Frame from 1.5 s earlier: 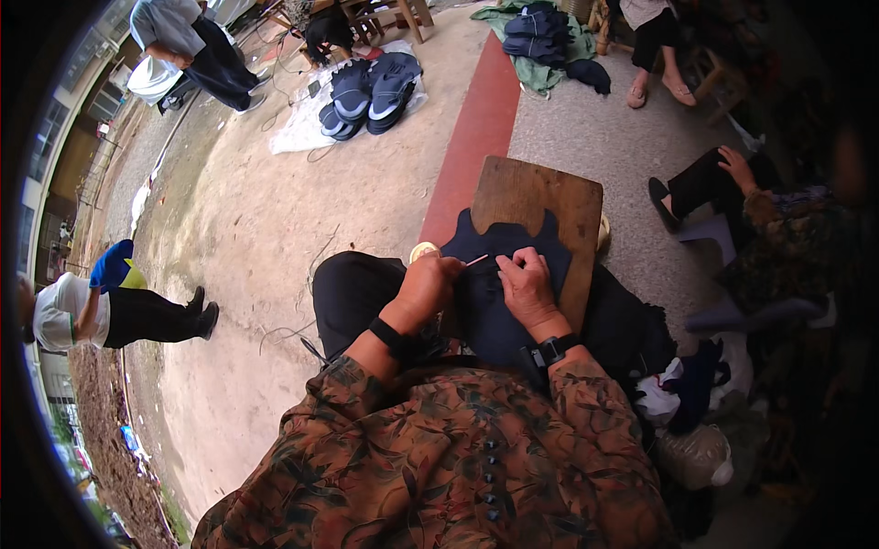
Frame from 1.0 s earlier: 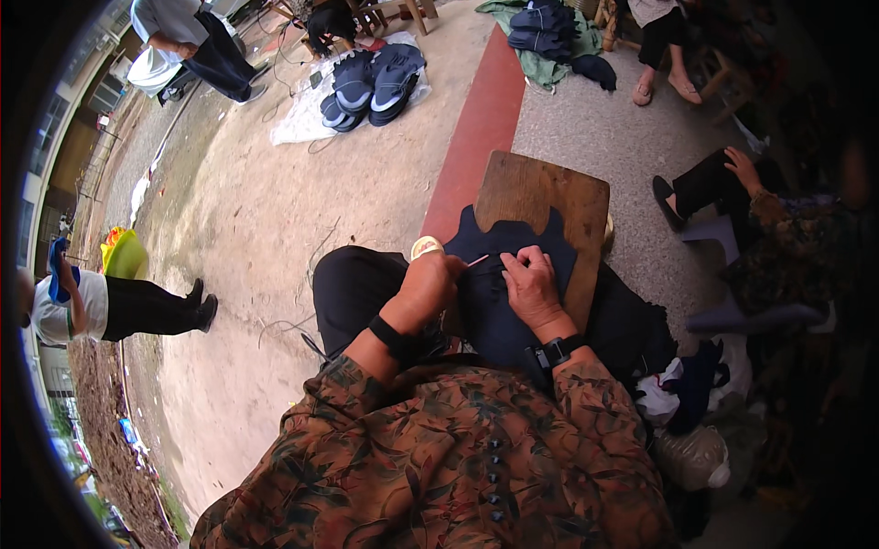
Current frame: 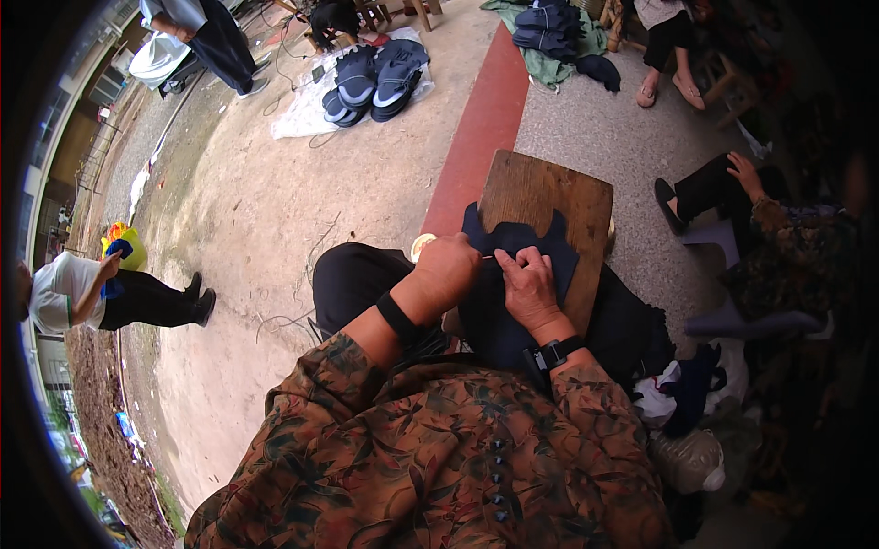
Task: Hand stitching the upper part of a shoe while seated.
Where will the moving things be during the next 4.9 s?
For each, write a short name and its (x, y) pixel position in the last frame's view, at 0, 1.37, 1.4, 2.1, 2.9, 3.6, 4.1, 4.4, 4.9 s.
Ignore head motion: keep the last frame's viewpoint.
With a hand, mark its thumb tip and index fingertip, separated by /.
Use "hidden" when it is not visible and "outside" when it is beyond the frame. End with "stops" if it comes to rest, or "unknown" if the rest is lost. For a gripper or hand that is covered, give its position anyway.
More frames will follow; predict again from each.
pink lacing needle: (488, 257) (491, 257) (490, 257) (496, 258) (498, 262) (511, 273) (522, 280) (569, 260) (533, 240)
left hand: (464, 267)/(469, 265) (469, 260)/(481, 257) (470, 260)/(481, 257) (480, 255)/(487, 251) (483, 266)/(492, 258) (484, 264)/(482, 263) (485, 264)/(483, 262) (480, 263)/(481, 258) (489, 283)/(492, 274)
right hand: (506, 273)/(500, 253) (514, 268)/(513, 253) (514, 269)/(513, 253) (508, 265)/(511, 257) (516, 264)/(517, 264) (530, 277)/(530, 279) (546, 291)/(546, 293) (575, 282)/(583, 288) (529, 264)/(534, 266)

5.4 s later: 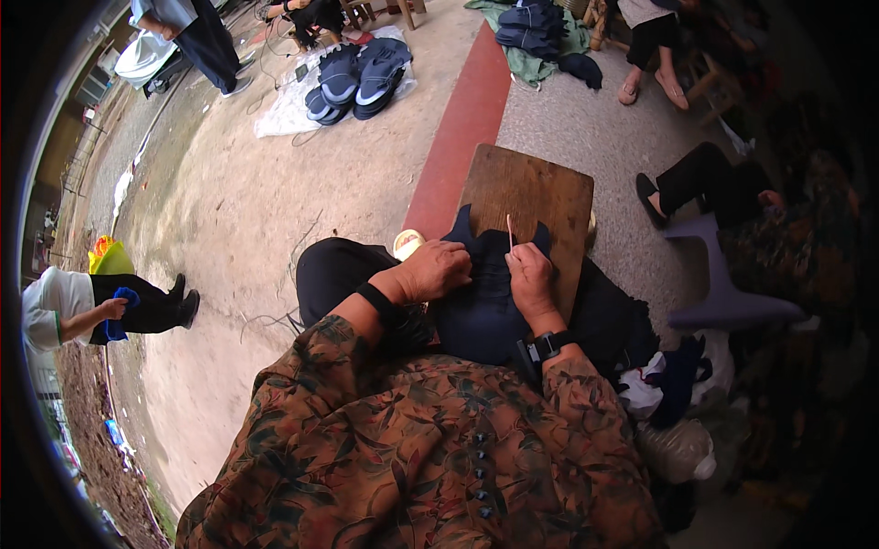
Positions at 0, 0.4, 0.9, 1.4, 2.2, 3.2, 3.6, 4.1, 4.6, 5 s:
pink lacing needle: (510, 231) (508, 232) (509, 232) (528, 215) (524, 249) (449, 264) (481, 280) (483, 279) (488, 273) (482, 283)
left hand: (466, 279)/(465, 271) (474, 274)/(476, 268) (476, 272)/(475, 268) (470, 281)/(476, 252) (461, 282)/(474, 257) (460, 274)/(465, 280) (471, 286)/(481, 276) (474, 281)/(481, 273) (481, 277)/(482, 268) (480, 289)/(475, 274)
right hand: (508, 255)/(513, 259) (509, 255)/(512, 258) (509, 255)/(513, 258) (522, 235)/(521, 241) (526, 274)/(522, 253) (515, 283)/(521, 273) (511, 284)/(518, 263) (510, 282)/(519, 273) (511, 290)/(518, 264) (510, 291)/(518, 269)

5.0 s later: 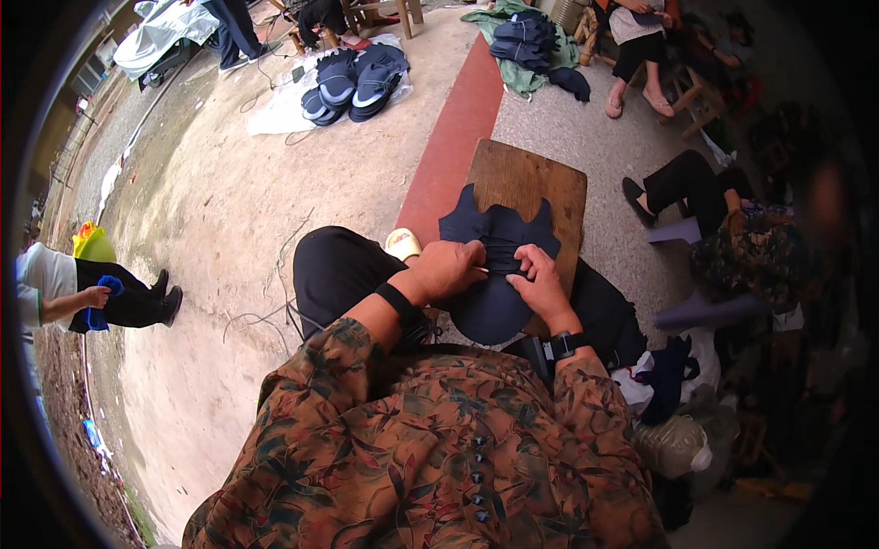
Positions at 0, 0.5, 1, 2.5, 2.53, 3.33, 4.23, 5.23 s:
pink lacing needle: (482, 270) (480, 270) (482, 268) (463, 243) (471, 245) (458, 238) hidden hidden
navy shoe upper: (496, 265) (495, 266) (494, 264) (705, 324) (710, 338) (545, 417) hidden hidden
left hand: (480, 276)/(475, 262) (479, 276)/(474, 259) (481, 274)/(480, 236) (454, 244)/(455, 234) (457, 246)/(459, 237) (444, 239)/(449, 233) (470, 168)/(467, 169) (413, 176)/(415, 162)
right hand: (508, 280)/(517, 258) (502, 282)/(519, 273) (509, 271)/(522, 244) (703, 341)/(717, 324) (702, 359)/(716, 343) (535, 451)/(547, 442) (543, 448)/(563, 445) (541, 437)/(564, 438)

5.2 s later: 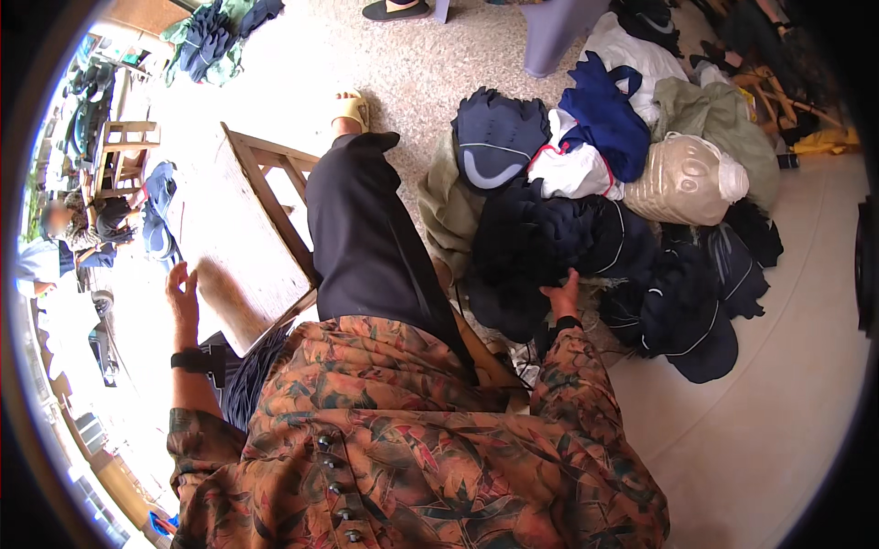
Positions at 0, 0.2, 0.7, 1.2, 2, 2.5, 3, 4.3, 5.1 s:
stack of navy shoe uppers: (515, 268) (518, 267) (511, 267) (549, 245) (250, 280) (305, 252) (160, 210) (242, 318) (249, 257)
left hand: (194, 269)/(186, 260) (201, 280)/(196, 273) (206, 289)/(202, 282) (215, 274)/(204, 257) (207, 410)/(205, 292) (266, 319)/(260, 276) (159, 296)/(132, 257) (201, 330)/(191, 296) (240, 291)/(241, 280)
right hand: (542, 288)/(570, 267) (540, 290)/(564, 271) (526, 295)/(537, 278) (578, 262)/(579, 227) (303, 251)/(267, 162) (368, 212)/(343, 199) (192, 243)/(165, 186) (211, 300)/(203, 279) (241, 233)/(258, 185)

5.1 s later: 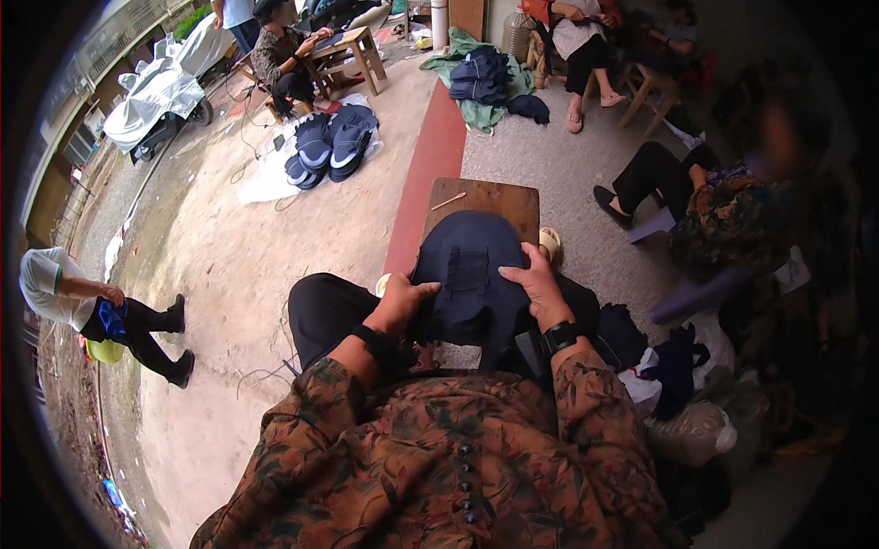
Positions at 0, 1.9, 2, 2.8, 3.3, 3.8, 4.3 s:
stack of navy shoe uppers with gray trim: hidden (569, 415) (569, 415) (567, 408) (634, 382) (596, 400) (521, 302)
left hand: (438, 288)/(437, 280) (469, 314)/(469, 271) (469, 314)/(470, 271) (471, 315)/(470, 271) (543, 333)/(574, 259) (546, 361)/(567, 348) (455, 302)/(454, 274)
right hand: (501, 265)/(516, 246) (589, 433)/(604, 444) (591, 433)/(605, 443) (567, 428)/(578, 428) (653, 395)/(663, 392) (645, 391)/(625, 348) (632, 355)/(573, 304)

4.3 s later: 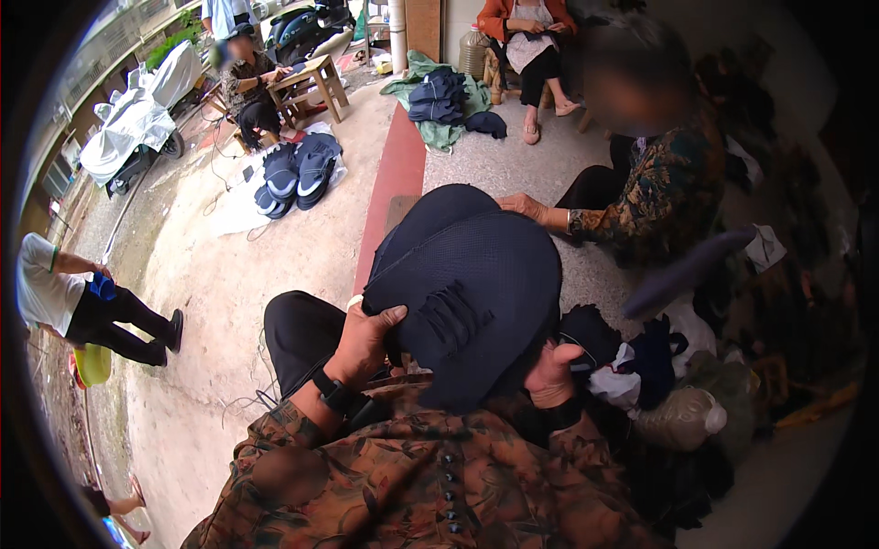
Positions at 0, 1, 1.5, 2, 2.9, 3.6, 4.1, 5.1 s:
stack of navy shoe uppers with gray trim: (474, 305) (432, 333) (453, 409) (453, 402) (441, 331) (430, 271) (420, 277) (421, 287)
left hand: (406, 307)/(405, 282) (364, 345)/(397, 322) (347, 366)/(410, 337) (377, 371)/(407, 346) (373, 338)/(401, 320) (397, 264)/(402, 252) (386, 273)/(373, 255) (421, 279)/(414, 244)
right hand: (585, 343)/(525, 303) (476, 360)/(478, 313) (493, 340)/(459, 345) (488, 339)/(455, 356) (485, 339)/(490, 316) (461, 252)/(462, 255) (455, 276)/(453, 276) (567, 436)/(583, 430)

